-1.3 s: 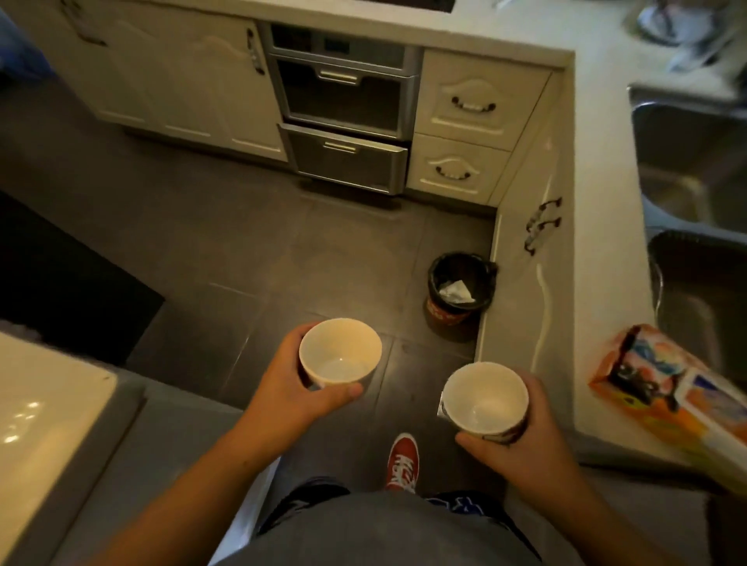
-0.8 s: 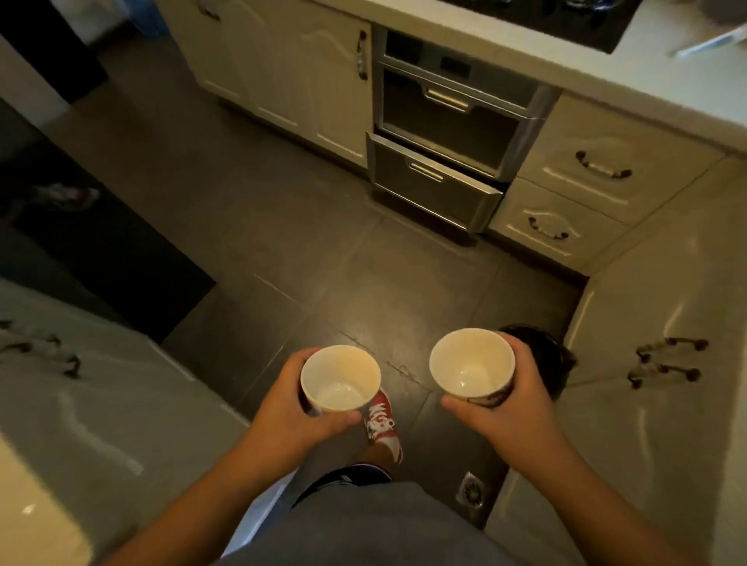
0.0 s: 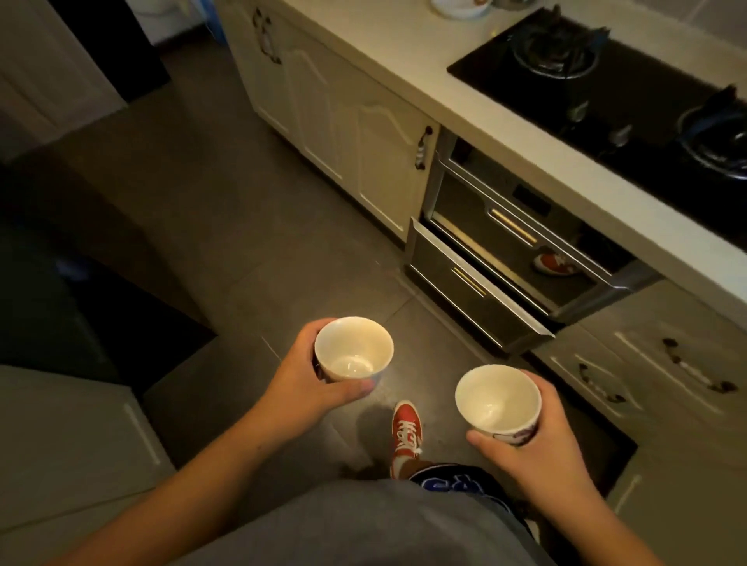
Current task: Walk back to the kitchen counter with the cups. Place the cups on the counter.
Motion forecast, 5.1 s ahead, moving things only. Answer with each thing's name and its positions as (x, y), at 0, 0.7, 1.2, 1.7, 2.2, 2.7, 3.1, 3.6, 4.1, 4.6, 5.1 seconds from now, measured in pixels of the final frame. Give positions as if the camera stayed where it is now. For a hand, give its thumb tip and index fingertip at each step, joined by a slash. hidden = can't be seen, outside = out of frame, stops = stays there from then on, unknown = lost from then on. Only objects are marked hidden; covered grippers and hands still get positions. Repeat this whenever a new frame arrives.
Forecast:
white ceramic cup: (354, 351) (188, 218) (187, 88) (181, 37) outside outside outside outside outside outside outside
white patterned ceramic cup: (498, 404) (284, 158) (290, 84) (259, 17) outside outside outside outside outside outside outside
left hand: (374, 386)/(345, 320) (209, 214)/(172, 198) (199, 89)/(172, 65) (194, 31)/(168, 18) outside outside outside outside outside outside outside
right hand: (465, 446)/(514, 376) (280, 193)/(280, 136) (283, 117)/(290, 66) (252, 41)/(257, 7) (188, 3)/outside outside outside outside outside outside outside

